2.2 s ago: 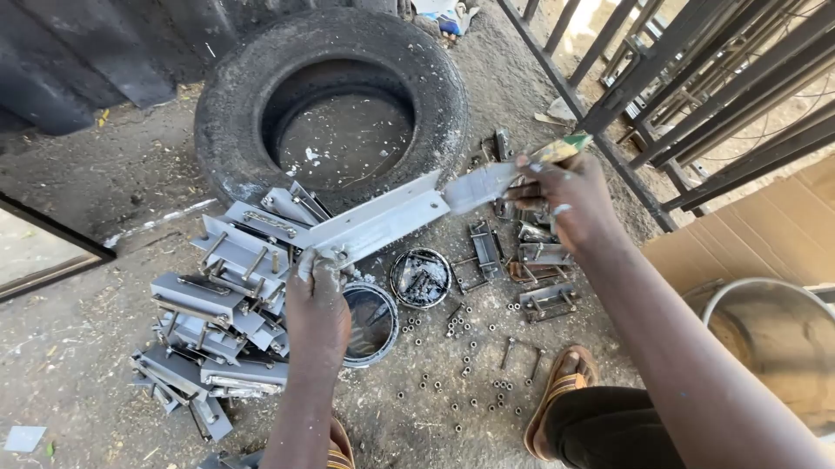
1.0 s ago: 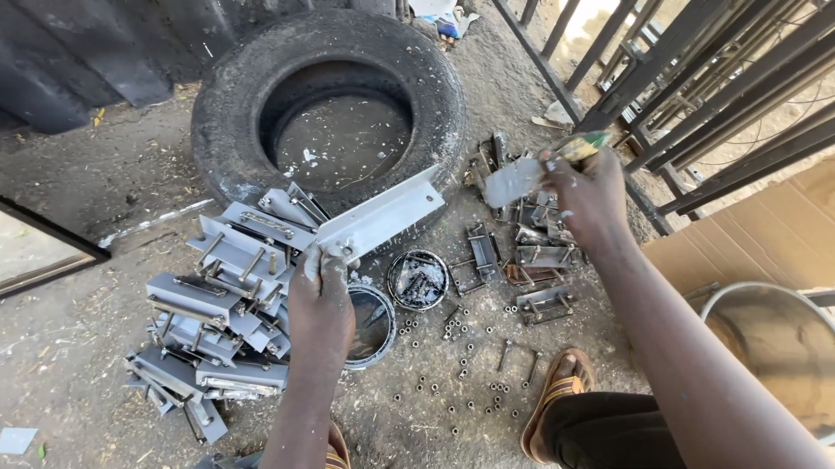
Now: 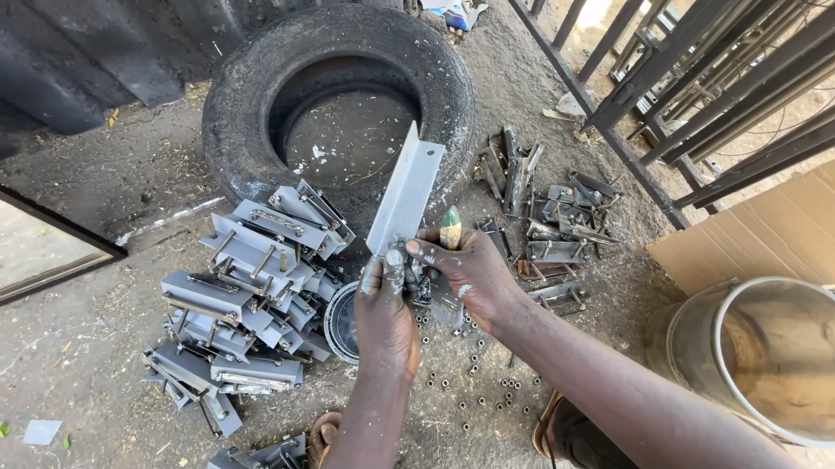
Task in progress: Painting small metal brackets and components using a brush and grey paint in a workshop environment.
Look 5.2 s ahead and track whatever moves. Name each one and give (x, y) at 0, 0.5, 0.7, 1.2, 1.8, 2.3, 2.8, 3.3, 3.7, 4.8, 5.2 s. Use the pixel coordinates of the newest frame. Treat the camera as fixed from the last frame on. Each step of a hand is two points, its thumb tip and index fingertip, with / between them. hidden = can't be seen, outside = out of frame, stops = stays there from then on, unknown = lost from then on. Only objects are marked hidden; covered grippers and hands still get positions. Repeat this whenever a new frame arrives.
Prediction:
grey metal angle bracket: (406, 193) (414, 200) (415, 202) (406, 195) (415, 178) (417, 189) (415, 193) (371, 231) (391, 273) (409, 299) (423, 304)
green-tipped paint brush: (449, 264) (461, 262) (462, 264) (453, 263) (456, 257) (476, 247) (452, 261) (456, 236) (490, 290) (500, 307) (551, 345)
metal bar with two bolts: (524, 363) (524, 363) (524, 363) (524, 363) (524, 363) (524, 363) (524, 363) (524, 363) (524, 363) (524, 363) (516, 339)
left hand: (394, 254)/(403, 246) (425, 268)/(436, 276) (428, 264)/(433, 274) (416, 266)/(420, 271) (415, 256)/(417, 255) (394, 269)/(394, 264) (426, 269)/(426, 267) (348, 277)/(348, 275) (330, 305)/(325, 272) (351, 326)/(352, 286) (361, 328)/(358, 289)
right hand: (403, 245)/(408, 243) (425, 245)/(431, 243) (426, 248)/(431, 245) (418, 248)/(420, 248) (420, 241)/(423, 239) (439, 234)/(448, 232) (432, 250)/(436, 243) (453, 251)/(447, 251) (481, 290)/(490, 300) (490, 310)/(499, 322) (525, 339)/(523, 336)

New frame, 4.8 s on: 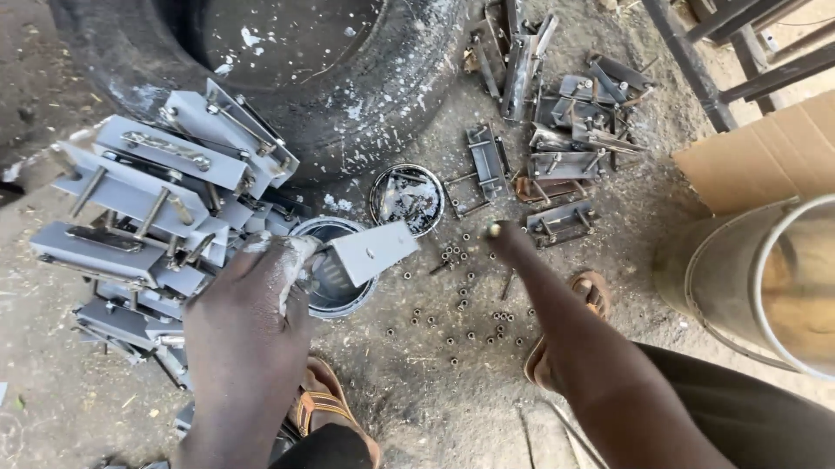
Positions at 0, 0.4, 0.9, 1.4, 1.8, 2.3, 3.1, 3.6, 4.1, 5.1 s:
grey metal angle bracket: (373, 251) (395, 255) (403, 194) (416, 220) (425, 218) (417, 221) (420, 223) (373, 230) (385, 229) (410, 273)
green-tipped paint brush: (496, 231) (552, 271) (574, 75) (651, 147) (624, 154) (607, 171) (529, 189) (464, 232) (457, 211) (498, 266)
metal bar with two bolts: (509, 279) (516, 277) (543, 111) hidden hidden hidden hidden hidden hidden outside
left hand: (291, 296)/(286, 241) (311, 293)/(300, 241) (285, 240)/(297, 190) (285, 245)/(310, 209) (288, 241)/(321, 208) (280, 239)/(321, 198) (325, 237)/(342, 214) (304, 245)/(307, 216) (325, 253)/(337, 236) (405, 299)/(347, 215)
right hand: (483, 234)/(493, 247) (523, 266)/(520, 261) (552, 122)/(542, 77) (606, 177)/(552, 120) (588, 181)/(538, 134) (561, 199)/(510, 159) (501, 208)/(461, 181) (442, 262)/(417, 223) (431, 231)/(423, 198) (422, 264)/(437, 255)

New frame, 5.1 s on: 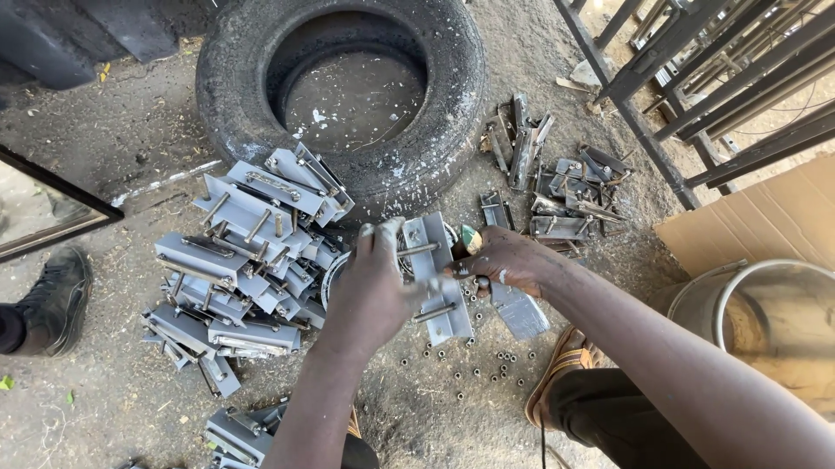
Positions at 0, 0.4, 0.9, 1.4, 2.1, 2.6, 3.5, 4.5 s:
grey metal angle bracket: (438, 278) (438, 269) (425, 255) (413, 259) (415, 254) (321, 276) (260, 289) (310, 304)
green-tipped paint brush: (501, 280) (503, 277) (485, 272) (474, 279) (466, 301) (442, 259) hidden (379, 325)
metal bar with two bolts: (427, 281) (429, 269) (418, 264) (405, 270) (400, 256) (321, 274) (253, 278) (306, 304)
left hand: (436, 289)/(400, 233) (422, 314)/(400, 258) (387, 268)/(385, 299) (369, 258)/(399, 301) (379, 252)/(371, 295) (314, 286)/(271, 293) (250, 266)/(194, 295) (302, 275)/(271, 329)
right hand: (447, 275)/(457, 271) (464, 265)/(471, 263) (440, 264)/(446, 256) (436, 275)/(441, 263) (418, 289)/(429, 269) (455, 257)/(453, 255) (357, 282)/(370, 299) (373, 334)/(364, 324)

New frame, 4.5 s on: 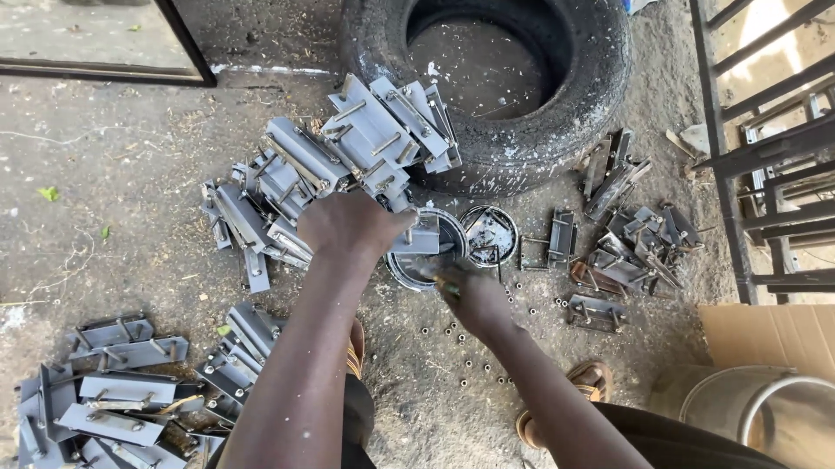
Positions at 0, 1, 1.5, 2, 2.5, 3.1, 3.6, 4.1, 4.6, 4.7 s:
grey metal angle bracket: (412, 236) (434, 238) (449, 242) (456, 238) (461, 231) (465, 219) (448, 216) (458, 239) stops
green-tipped paint brush: (447, 284) (521, 240) (523, 235) (507, 244) (527, 229) (641, 179) (637, 224) (638, 241) (689, 214) (688, 208)
metal bar with two bolts: (408, 234) hidden hidden hidden hidden (454, 223) (427, 208) (438, 226) (439, 237) (443, 241)
left hand: (413, 206)/(369, 244) (436, 212)/(388, 246) (448, 217)/(399, 246) (445, 209)/(408, 247) (444, 213)/(404, 245) (453, 233)/(414, 220) (418, 220)/(405, 208) (435, 241)/(414, 221) (425, 224)/(432, 214) (422, 237)/(422, 240)
right hand: (440, 290)/(433, 277) (521, 258)/(514, 241) (531, 244)/(522, 232) (516, 256)/(511, 247) (536, 244)/(530, 232) (669, 181)/(651, 167) (661, 227)/(629, 218) (650, 258)/(637, 242) (722, 198)/(672, 206) (726, 189)/(674, 202)

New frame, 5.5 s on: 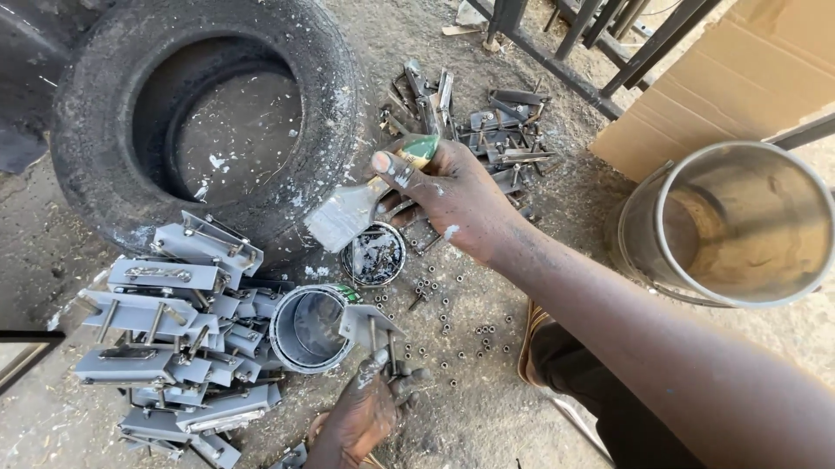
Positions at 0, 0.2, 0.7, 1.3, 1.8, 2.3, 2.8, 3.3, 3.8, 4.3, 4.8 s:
grey metal angle bracket: (369, 328) (375, 327) (281, 294) (256, 287) (258, 288) (252, 283) (253, 283) (246, 282) (286, 283) (355, 305) (375, 315)
green-tipped paint brush: (376, 190) (370, 204) (352, 262) (328, 281) (352, 262) (334, 281) (349, 256) (348, 243) (342, 266) (344, 234) (336, 175)
metal bar with two bolts: (381, 344) (372, 348) (314, 323) (297, 320) (295, 323) (299, 317) (295, 317) (289, 319) (316, 327) (361, 350) (374, 365)
left hand: (377, 354)/(402, 366) (399, 361)/(380, 336) (331, 349)/(269, 330) (317, 333)/(232, 333) (321, 336)/(228, 335) (317, 327)/(236, 325) (314, 322)/(228, 330) (306, 320)/(218, 329) (326, 342)/(255, 312) (367, 372)/(313, 308) (386, 394)/(326, 312)
right hand: (373, 159)/(371, 183) (369, 173)/(369, 188) (349, 248)/(352, 250) (340, 282)/(337, 283) (351, 253)/(347, 249) (354, 267)/(351, 263) (342, 260)/(336, 255) (345, 233)/(343, 227) (344, 266)/(343, 253) (359, 224)/(347, 223) (346, 171)/(339, 170)

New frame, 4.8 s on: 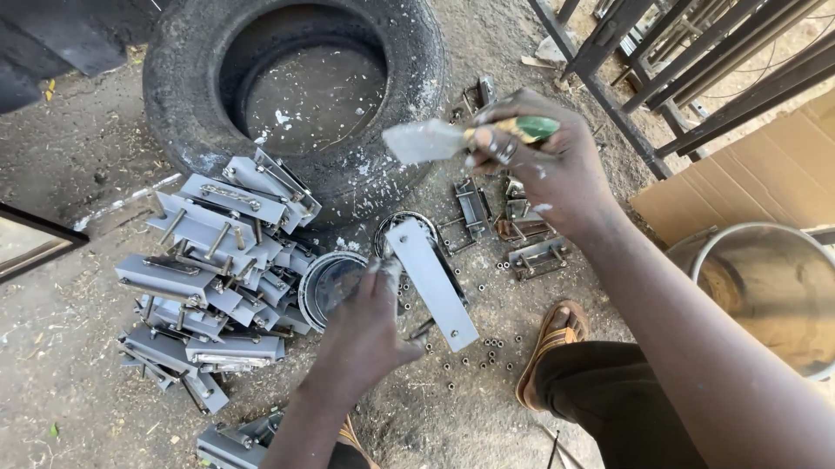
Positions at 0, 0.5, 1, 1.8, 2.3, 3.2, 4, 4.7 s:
grey metal angle bracket: (432, 284) (358, 280) (371, 279) (398, 262) (377, 252) stops
green-tipped paint brush: (470, 135) (503, 171) (447, 276) (533, 227) (492, 300) (482, 303) (478, 311) (479, 295)
metal bar with two bolts: (420, 330) (360, 312) (370, 327) (393, 306) (376, 297) (379, 294) (382, 302) (384, 303)
metal bar with two bolts: (435, 295) (435, 295) (436, 296) (473, 164) (382, 236) (383, 238) (386, 244) (366, 264)
left hand: (425, 359)/(387, 269) (371, 332)/(321, 276) (377, 345)/(330, 284) (394, 330)/(352, 254) (379, 317)/(341, 262) (386, 317)/(338, 250) (391, 315)/(340, 245) (395, 326)/(346, 266)
right hand: (484, 134)/(472, 133) (498, 179)/(492, 187) (443, 282)/(447, 278) (503, 201)/(509, 211) (431, 272)/(428, 266) (420, 271)/(420, 259) (418, 283)/(422, 270) (413, 281)/(425, 258)

